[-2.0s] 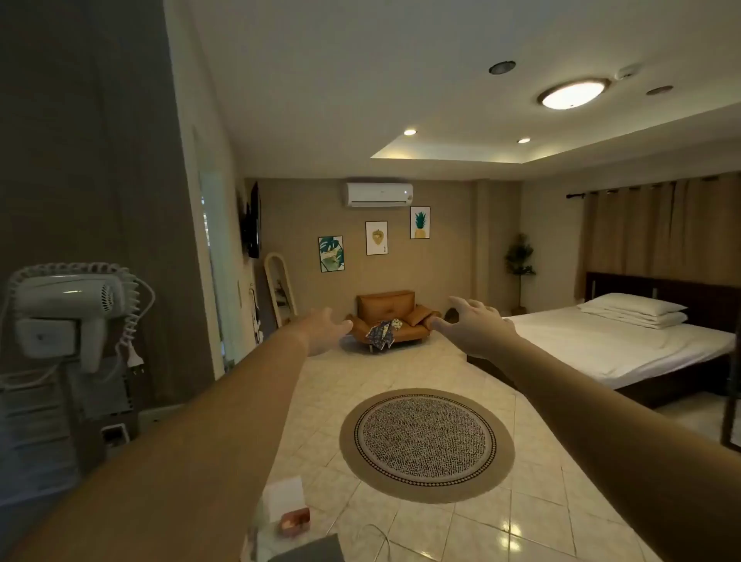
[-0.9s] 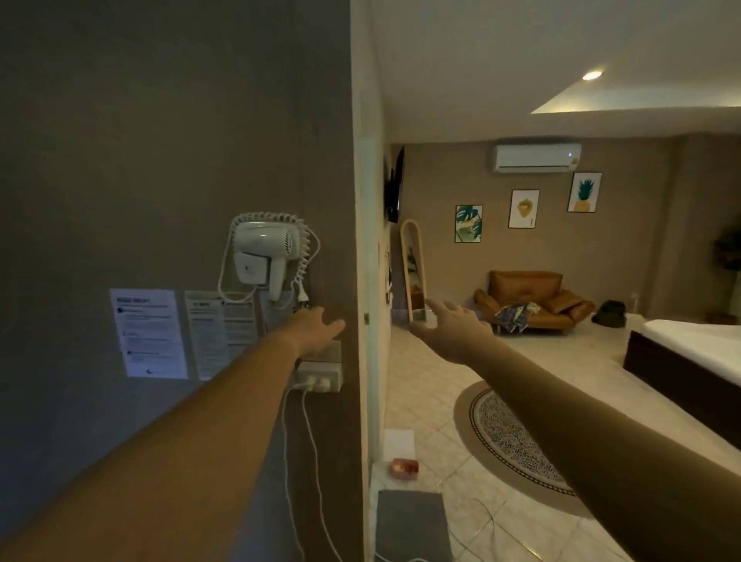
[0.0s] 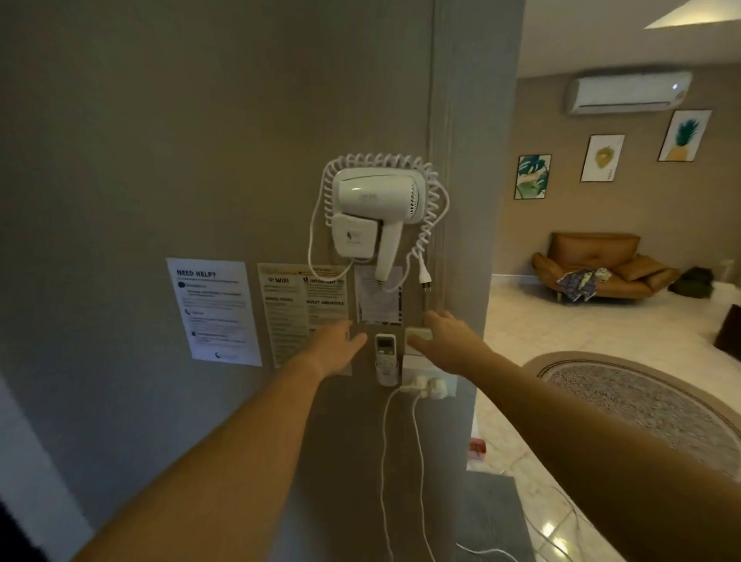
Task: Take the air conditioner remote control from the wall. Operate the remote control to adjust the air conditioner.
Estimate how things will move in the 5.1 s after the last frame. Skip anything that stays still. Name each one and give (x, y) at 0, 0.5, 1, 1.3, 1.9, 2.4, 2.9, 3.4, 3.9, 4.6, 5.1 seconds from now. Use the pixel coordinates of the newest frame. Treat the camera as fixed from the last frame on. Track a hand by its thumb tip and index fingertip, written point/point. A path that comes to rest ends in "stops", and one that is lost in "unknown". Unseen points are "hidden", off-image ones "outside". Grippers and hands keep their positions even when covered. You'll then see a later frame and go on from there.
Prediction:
white air conditioner remote control: (387, 359) (387, 359) (383, 355) (382, 344) (388, 344) (444, 339) (608, 350) outside outside outside outside
left hand: (365, 332)/(351, 324) (368, 347)/(366, 337) (377, 342)/(381, 342) (373, 330)/(377, 330) (378, 326)/(380, 330) (430, 314)/(429, 319) (583, 328)/(579, 316) outside outside outside outside
right hand: (405, 333)/(420, 319) (394, 341)/(400, 346) (392, 348)/(396, 352) (393, 332)/(391, 338) (399, 341)/(396, 335) (455, 335)/(448, 329) (620, 346)/(600, 331) outside outside outside outside

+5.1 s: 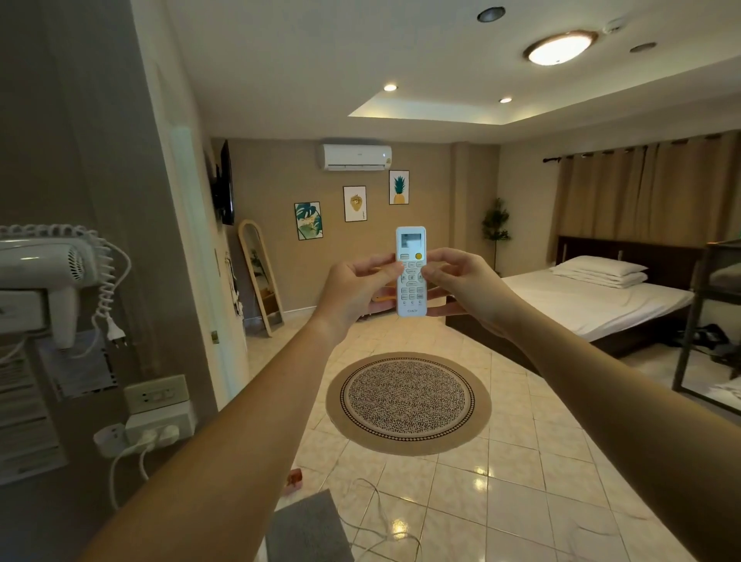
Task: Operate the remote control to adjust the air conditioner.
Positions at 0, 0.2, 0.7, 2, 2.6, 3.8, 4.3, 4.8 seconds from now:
left hand: (400, 269)/(400, 259) (403, 275)/(403, 261) (403, 269)/(401, 264) (402, 264)/(402, 274) (402, 266)/(403, 271) (403, 272)/(401, 279) (401, 272)/(401, 275) (408, 274)/(405, 264)

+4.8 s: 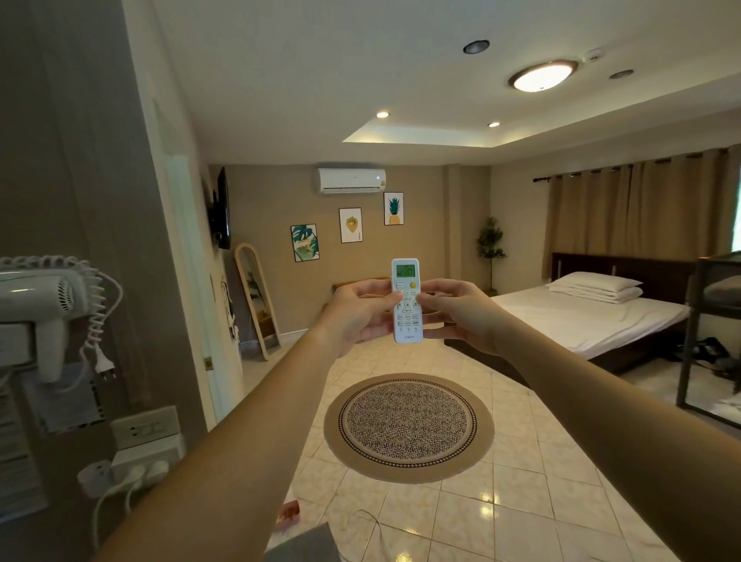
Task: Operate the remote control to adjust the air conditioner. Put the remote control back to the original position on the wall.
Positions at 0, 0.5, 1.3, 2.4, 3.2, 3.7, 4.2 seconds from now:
white air conditioner remote control: (406, 300) (416, 300) (382, 314) (110, 346) (51, 426) (70, 444) (84, 461)
left hand: (402, 299)/(399, 289) (409, 296)/(407, 287) (375, 314)/(369, 299) (95, 346)/(99, 331) (36, 428)/(38, 412) (59, 449)/(57, 432) (73, 464)/(76, 449)
right hand: (418, 299)/(411, 293) (428, 298)/(420, 293) (396, 313)/(388, 304) (122, 343)/(121, 331) (64, 421)/(69, 407) (79, 440)/(85, 428) (98, 452)/(97, 445)

